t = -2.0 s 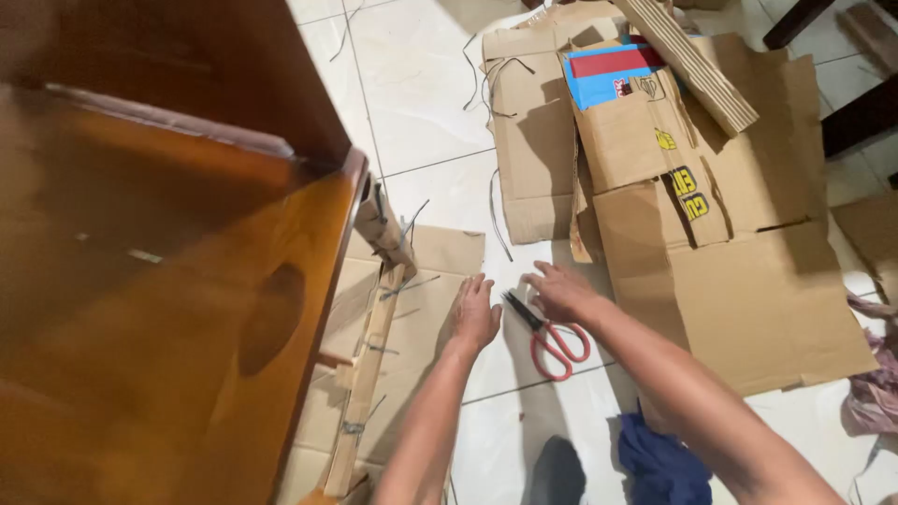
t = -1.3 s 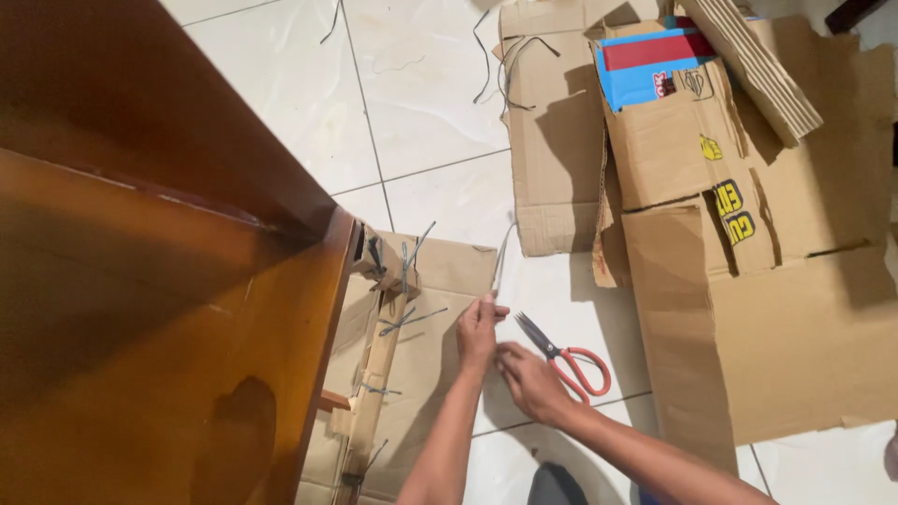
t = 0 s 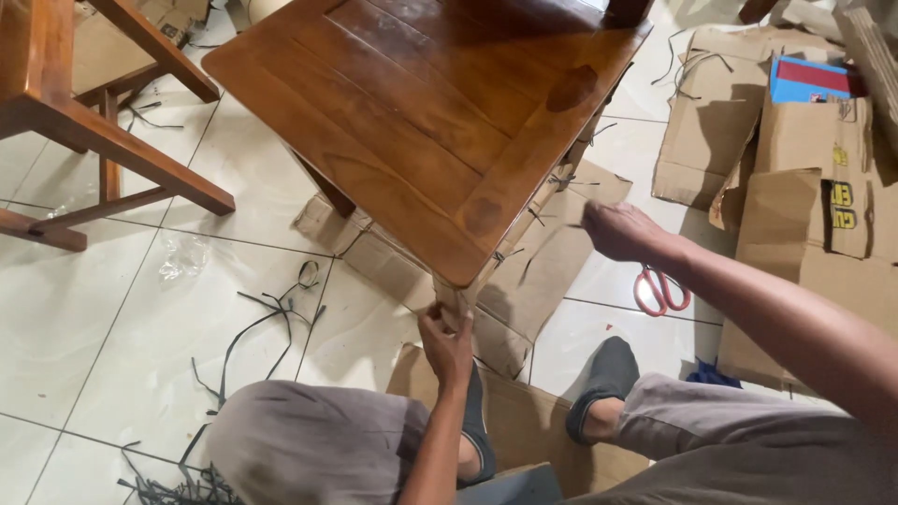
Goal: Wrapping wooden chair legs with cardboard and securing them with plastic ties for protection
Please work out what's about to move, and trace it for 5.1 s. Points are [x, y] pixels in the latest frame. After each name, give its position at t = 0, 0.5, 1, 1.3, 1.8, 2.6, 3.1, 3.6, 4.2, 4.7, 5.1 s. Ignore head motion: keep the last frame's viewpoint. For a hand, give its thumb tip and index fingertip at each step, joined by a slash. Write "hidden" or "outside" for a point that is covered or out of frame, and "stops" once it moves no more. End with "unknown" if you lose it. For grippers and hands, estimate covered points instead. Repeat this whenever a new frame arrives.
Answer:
short black plastic tie: [526, 252] [456, 284] [405, 281] [408, 292] [438, 318] [452, 317] [443, 319] [442, 315] [441, 312] [446, 306] [445, 305]
left hand: [468, 311]/[441, 305] [428, 261]/[442, 274] [398, 281]/[395, 284] [403, 291]/[398, 292] [445, 309]/[440, 308] [457, 313]/[453, 319] [453, 316]/[449, 320] [446, 324]/[446, 318] [444, 325]/[446, 318] [445, 314]/[443, 308] [443, 313]/[444, 308]
right hand: [587, 228]/[596, 230] [475, 267]/[473, 269] [464, 276]/[472, 284] [474, 289]/[472, 286] [463, 315]/[463, 306] [456, 327]/[456, 324] [453, 341]/[452, 336] [441, 318]/[454, 319] [446, 310]/[451, 313] [457, 309]/[457, 308] [464, 309]/[464, 310]

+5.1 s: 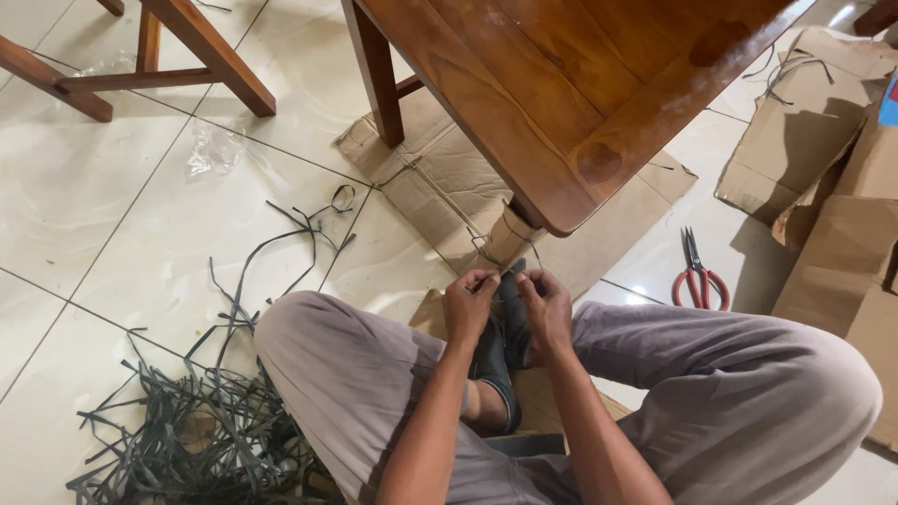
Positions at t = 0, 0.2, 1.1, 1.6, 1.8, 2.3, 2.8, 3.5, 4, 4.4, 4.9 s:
short black plastic tie: [500, 271] [501, 272] [479, 258] [497, 271] [494, 271] [490, 275] stops
left hand: [496, 278]/[495, 274] [498, 275]/[500, 274] [471, 260]/[476, 262] [477, 272]/[481, 274] [489, 277]/[491, 280] [486, 275]/[488, 281] [499, 280]/[496, 284] [500, 283]/[499, 281] [499, 285]/[494, 278] [496, 279]/[490, 279] [478, 296]/[482, 294]
right hand: [519, 279]/[518, 280] [510, 282]/[510, 281] [529, 240]/[534, 242] [524, 266]/[528, 262] [513, 270]/[515, 270] [510, 278]/[510, 279] [501, 290]/[500, 290] [500, 295]/[500, 288] [505, 296]/[505, 290] [502, 296]/[503, 287] [494, 289]/[494, 281]

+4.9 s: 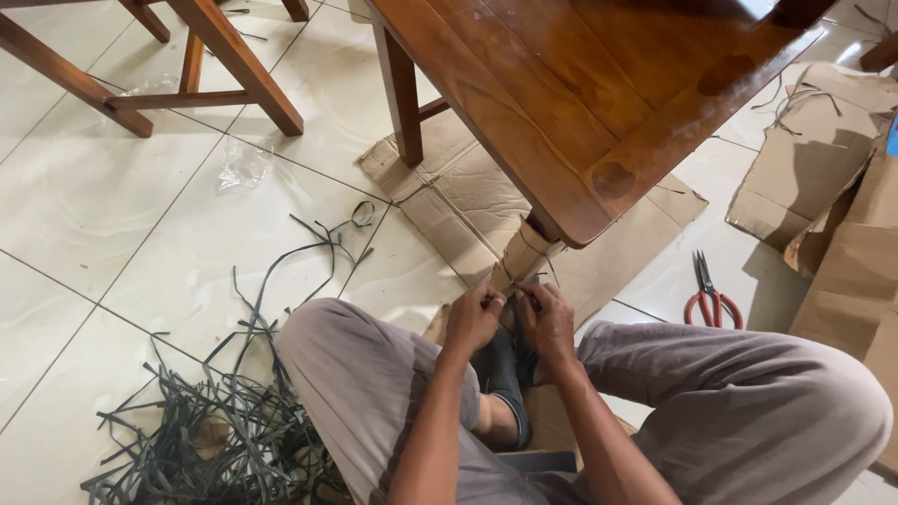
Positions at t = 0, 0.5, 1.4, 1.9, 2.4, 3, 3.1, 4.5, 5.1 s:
left hand: [499, 302]/[502, 301] [492, 279]/[498, 280] [512, 293]/[513, 287] [506, 284]/[506, 281] [497, 279]/[497, 280] [493, 275]/[495, 276] [494, 271]/[500, 274] [520, 278]/[504, 275] [520, 280]/[521, 275]
right hand: [515, 295]/[515, 288] [520, 297]/[520, 292] [518, 303]/[517, 293] [532, 297]/[533, 288] [541, 285]/[541, 283] [537, 294]/[541, 293] [536, 299]/[541, 300] [531, 297]/[531, 288] [532, 300]/[524, 293]

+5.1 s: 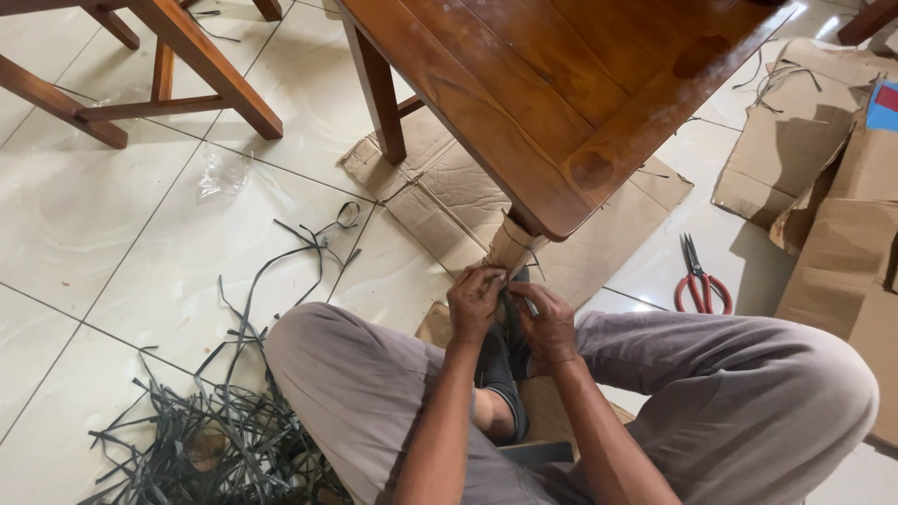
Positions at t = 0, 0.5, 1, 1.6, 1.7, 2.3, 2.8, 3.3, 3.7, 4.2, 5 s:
left hand: [505, 275]/[505, 271] [504, 278]/[491, 269] [500, 284]/[478, 244] [503, 282]/[482, 244] [505, 281]/[486, 245] [500, 288]/[488, 249] [504, 284]/[490, 249] [504, 284]/[486, 252] [504, 283]/[489, 254] [504, 284]/[494, 259] [504, 284]/[491, 263]
right hand: [517, 297]/[508, 290] [508, 294]/[499, 292] [500, 290]/[497, 297] [515, 289]/[511, 281] [515, 286]/[513, 278] [507, 283]/[505, 282] [510, 280]/[524, 278] [512, 278]/[519, 281] [512, 279]/[521, 280] [512, 282]/[515, 278] [511, 291]/[506, 282]

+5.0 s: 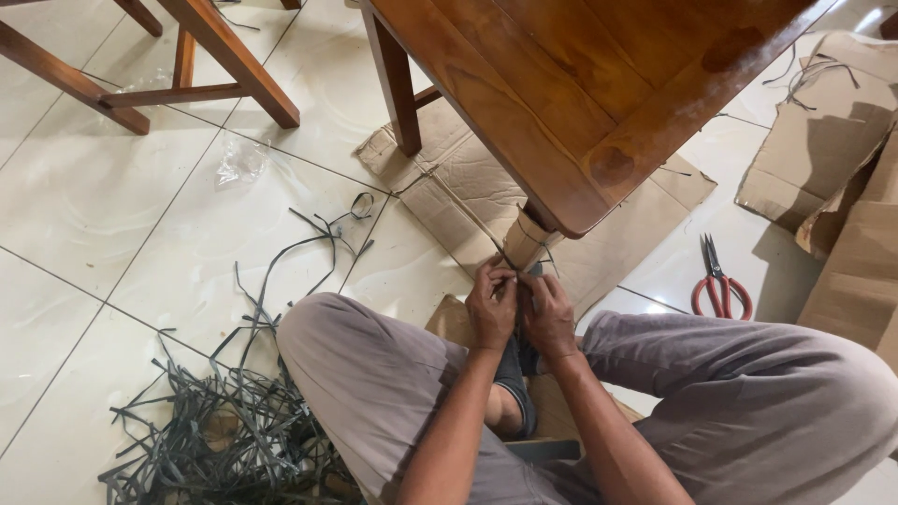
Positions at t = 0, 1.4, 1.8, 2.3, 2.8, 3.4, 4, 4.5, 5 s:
glossy wooden chair: [570, 56] [570, 56] [570, 56] [570, 56] [570, 56] [571, 44] [588, 7] [587, 10] [565, 39]
short black plastic tie: [518, 271] [517, 272] [514, 270] [511, 267] [590, 246] stops
left hand: [515, 282]/[503, 260] [501, 263]/[500, 262] [493, 255]/[500, 258] [488, 245]/[495, 252] [510, 240]/[503, 215] [540, 251]/[528, 231] [545, 162]/[534, 146] [468, 57]/[500, 62] [457, 95]/[487, 90]
right hand: [522, 289]/[517, 280] [536, 284]/[540, 283] [532, 284]/[537, 287] [535, 284]/[540, 285] [528, 244]/[582, 206] [553, 241]/[608, 203] [634, 194]/[671, 151] [629, 199]/[666, 162] [629, 226]/[656, 202]

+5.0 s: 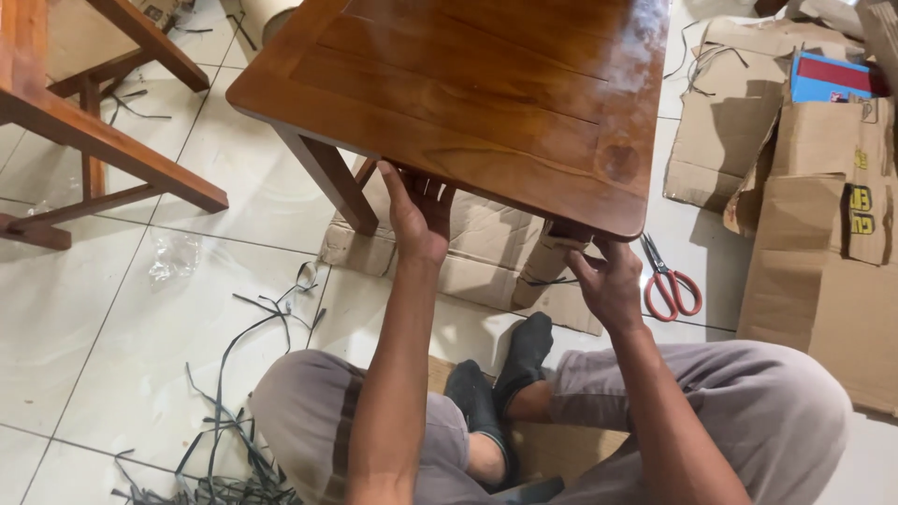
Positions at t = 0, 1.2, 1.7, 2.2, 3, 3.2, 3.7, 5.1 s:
glossy wooden chair: [470, 91] [445, 120] stops
long black plastic tie: [310, 334] [310, 334] [310, 334] [315, 350] [341, 343] [340, 342] [356, 348] [357, 324]
left hand: [376, 163]/[408, 148] [377, 341]/[369, 338] [340, 347]/[321, 342] [344, 350]/[332, 345] [372, 370]/[353, 374] [366, 359]/[353, 357] [364, 336]/[354, 329] [347, 342]/[348, 340]
right hand: [570, 253]/[590, 225] [442, 356]/[446, 335] [445, 399]/[434, 360] [441, 405]/[432, 359] [433, 401]/[432, 368] [434, 398]/[431, 368] [404, 345]/[397, 326] [447, 282]/[449, 279]

